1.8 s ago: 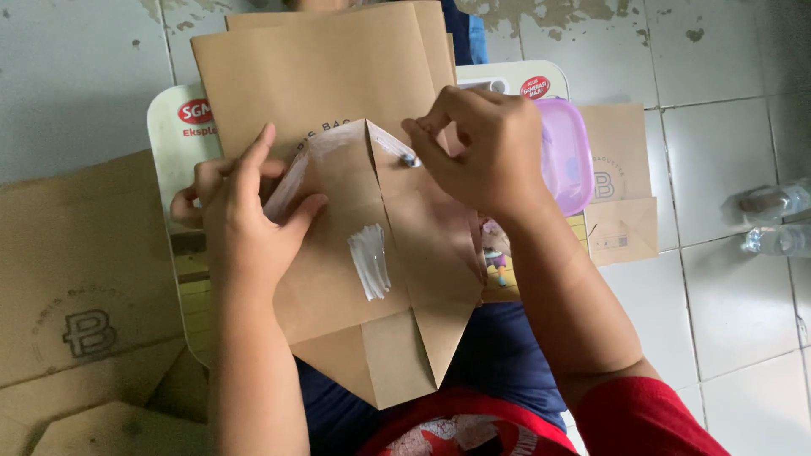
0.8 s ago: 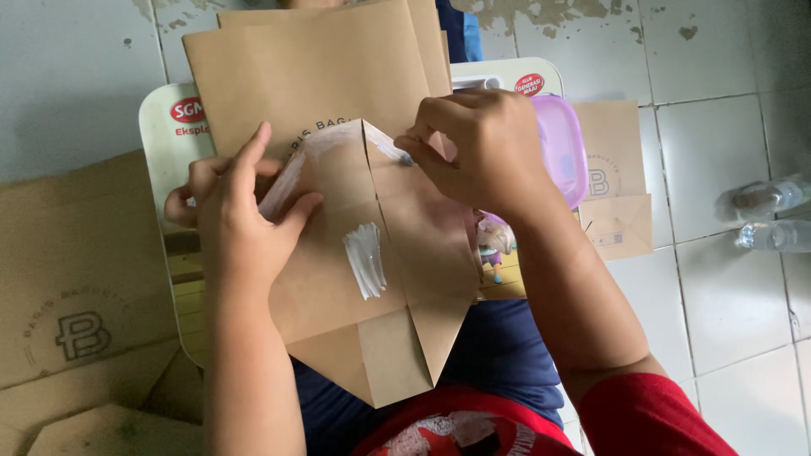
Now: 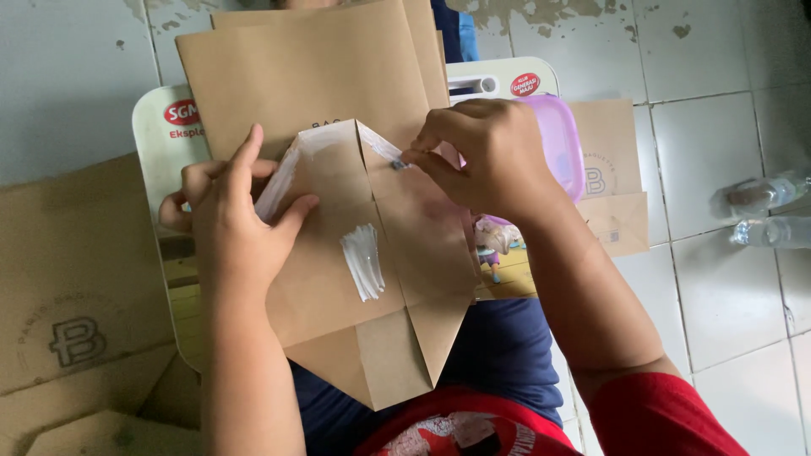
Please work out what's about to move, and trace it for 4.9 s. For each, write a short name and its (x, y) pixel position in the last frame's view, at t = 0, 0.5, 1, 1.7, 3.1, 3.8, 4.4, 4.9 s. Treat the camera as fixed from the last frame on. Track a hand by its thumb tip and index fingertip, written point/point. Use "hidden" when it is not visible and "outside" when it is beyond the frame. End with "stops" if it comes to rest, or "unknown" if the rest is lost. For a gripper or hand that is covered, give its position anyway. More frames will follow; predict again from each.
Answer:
thin glue applicator stick: (414, 158) (422, 163) (394, 137) (387, 152) (554, 173) (465, 187) (443, 195) (459, 204)
right hand: (406, 147)/(427, 152) (414, 152)/(430, 157) (391, 136)/(406, 134) (399, 141)/(399, 151) (567, 183)/(587, 198) (501, 218)/(514, 226) (461, 231)/(488, 248) (474, 232)/(490, 248)

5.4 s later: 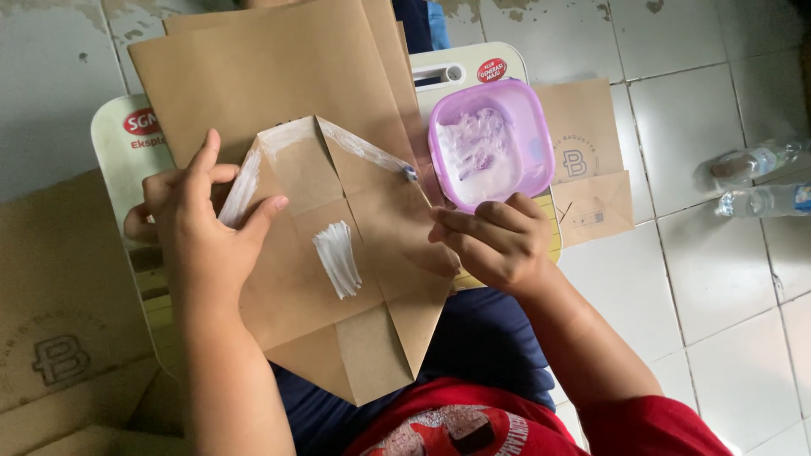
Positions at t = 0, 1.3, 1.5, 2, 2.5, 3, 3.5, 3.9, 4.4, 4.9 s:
brown Paris Baguette paper bag: (308, 189) (311, 192) (315, 200) (324, 233) (321, 221) (312, 233) (308, 218) stops
thin glue applicator stick: (427, 199) (527, 168) (529, 175) stops
crumpled white tissue: (474, 224) (474, 224) (474, 224) (474, 224) (491, 244) (312, 247) (214, 255) hidden hidden hidden
left hand: (285, 206)/(213, 138) (284, 207)/(214, 138) (274, 228)/(215, 157) (290, 313)/(308, 251) (292, 278)/(305, 259) (227, 289)/(248, 281) (213, 253)/(207, 248) (209, 258)/(200, 246) (204, 260)/(200, 247) (227, 279)/(200, 250)
right hand: (431, 222)/(451, 236) (544, 166)/(556, 169) (573, 191)/(579, 199) (481, 244)/(476, 238) (485, 248)/(497, 256) (332, 255)/(323, 248) (223, 268)/(235, 262) (215, 263)/(230, 253) (278, 293)/(285, 276) (205, 278)/(206, 267)

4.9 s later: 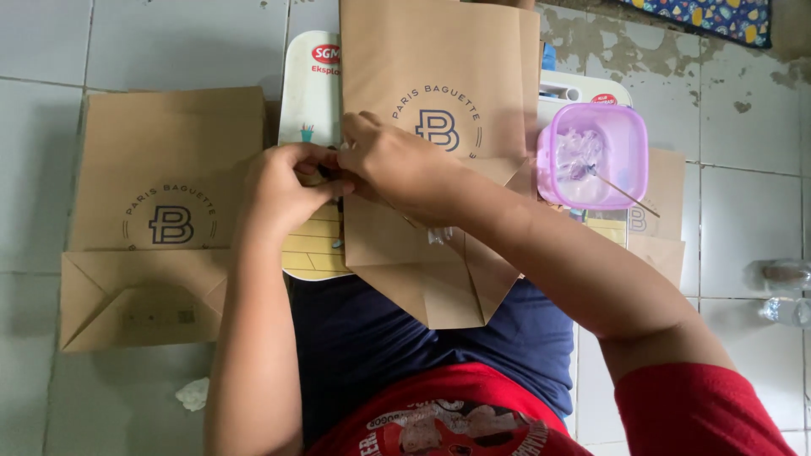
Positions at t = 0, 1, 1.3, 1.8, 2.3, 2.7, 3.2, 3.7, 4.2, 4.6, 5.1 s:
crumpled white tissue: hidden hidden (388, 201) (396, 208) (406, 215) (400, 209) (394, 203) (402, 218) (378, 174) (432, 161) (492, 147)
left hand: (349, 194)/(335, 164) (352, 193)/(340, 161) (352, 191)/(340, 161) (365, 156)/(336, 159) (361, 158)/(337, 158) (361, 159)/(337, 158) (357, 156)/(333, 158) (359, 156)/(335, 157) (362, 153)/(337, 156) (356, 158)/(335, 157) (434, 174)/(450, 138)
right hand: (349, 178)/(353, 170) (360, 182)/(370, 178) (392, 207)/(395, 204) (380, 187)/(386, 191) (413, 226)/(417, 228) (409, 237)/(417, 237) (395, 204)/(401, 212) (397, 208)/(413, 215) (386, 182)/(394, 185) (445, 179)/(464, 171) (502, 167)/(497, 170)

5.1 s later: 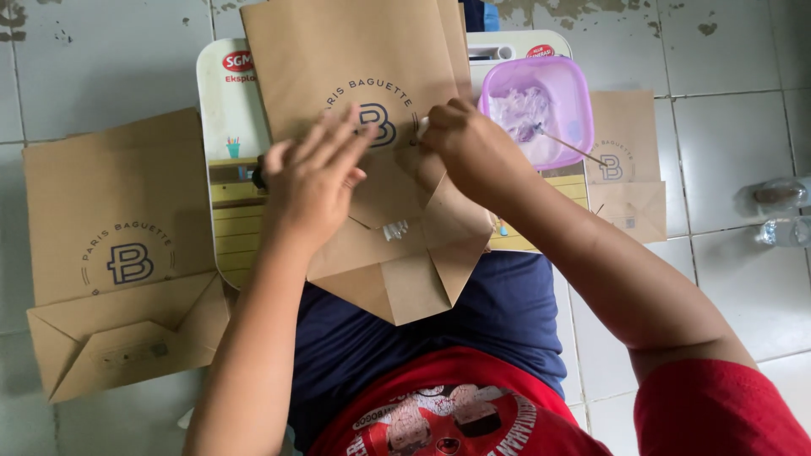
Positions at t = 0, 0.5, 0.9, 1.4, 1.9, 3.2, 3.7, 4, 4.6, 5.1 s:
crumpled white tissue: (422, 127) (433, 142) (424, 171) (436, 142) (429, 185) (380, 204) (365, 221) (382, 157) (400, 149) (435, 175)
left hand: (362, 166)/(370, 127) (360, 171)/(378, 142) (344, 170)/(378, 138) (344, 168)/(378, 138) (344, 167)/(381, 143) (342, 167)/(376, 140) (341, 166)/(376, 137) (293, 157)/(348, 108) (281, 159)/(285, 85) (290, 159)/(278, 88)
right hand: (435, 145)/(432, 149) (440, 159)/(444, 166) (429, 188)/(434, 190) (443, 157)/(440, 162) (451, 187)/(442, 193) (392, 213)/(387, 214) (378, 226)/(372, 228) (392, 172)/(395, 175) (417, 167)/(407, 163) (433, 211)/(433, 190)

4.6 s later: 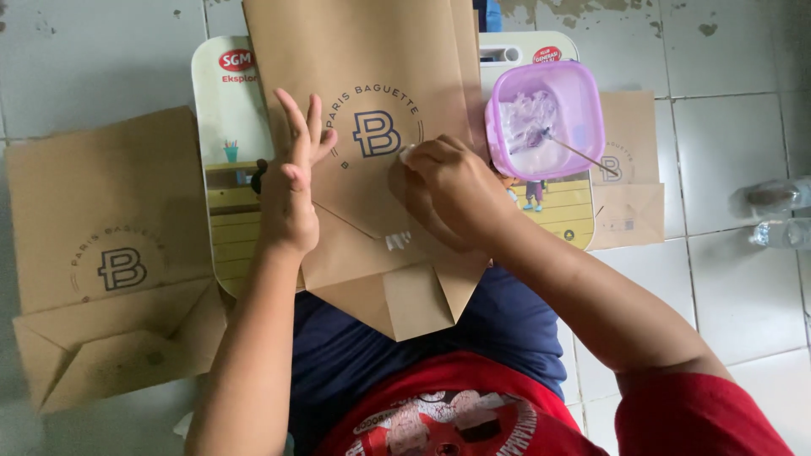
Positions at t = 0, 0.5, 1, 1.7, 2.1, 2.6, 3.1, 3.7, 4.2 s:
crumpled white tissue: (407, 155) (441, 180) (459, 150) (451, 165) (443, 166) (370, 215) (383, 159) (398, 93) (558, 216)
left hand: (288, 170)/(289, 88) (296, 169)/(282, 92) (297, 171)/(274, 87) (300, 170)/(277, 87) (301, 171)/(277, 89) (252, 173)/(271, 94) (264, 162)/(278, 83) (257, 176)/(268, 92) (229, 187)/(237, 107)
right hand: (424, 173)/(413, 169) (439, 217)/(439, 196) (467, 178)/(459, 150) (461, 184)/(452, 179) (446, 197)/(445, 186) (354, 194)/(345, 208) (347, 231)/(370, 234) (426, 113)/(408, 110) (594, 209)/(579, 210)

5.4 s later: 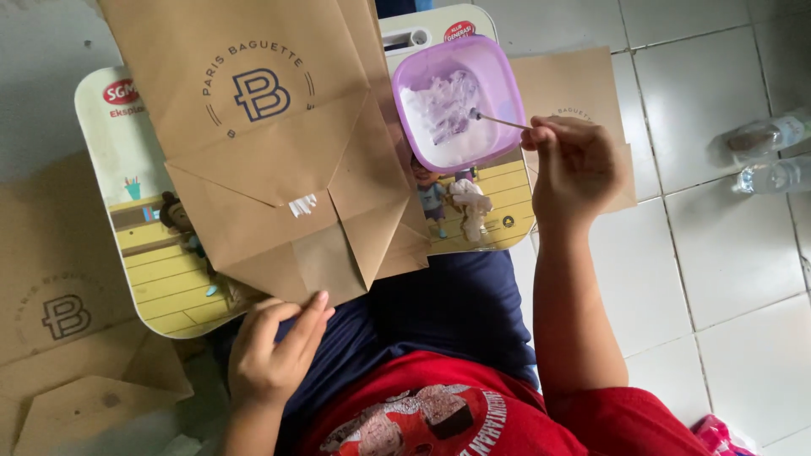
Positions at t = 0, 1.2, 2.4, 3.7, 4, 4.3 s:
brown Paris Baguette paper bag: (271, 130) (269, 122) (256, 126) (246, 136) stops
thin glue applicator stick: (511, 124) (477, 93) (435, 134) (190, 301) (203, 306) (193, 299)
left hand: (329, 308)/(323, 295) (320, 297)/(319, 283) (252, 307)/(249, 308) (300, 304)/(313, 308) stops
right hand: (540, 127)/(547, 137) (496, 74)/(514, 96) (516, 109)/(525, 136) (200, 301)/(228, 293) (196, 301)/(223, 293) (177, 293)/(201, 283)

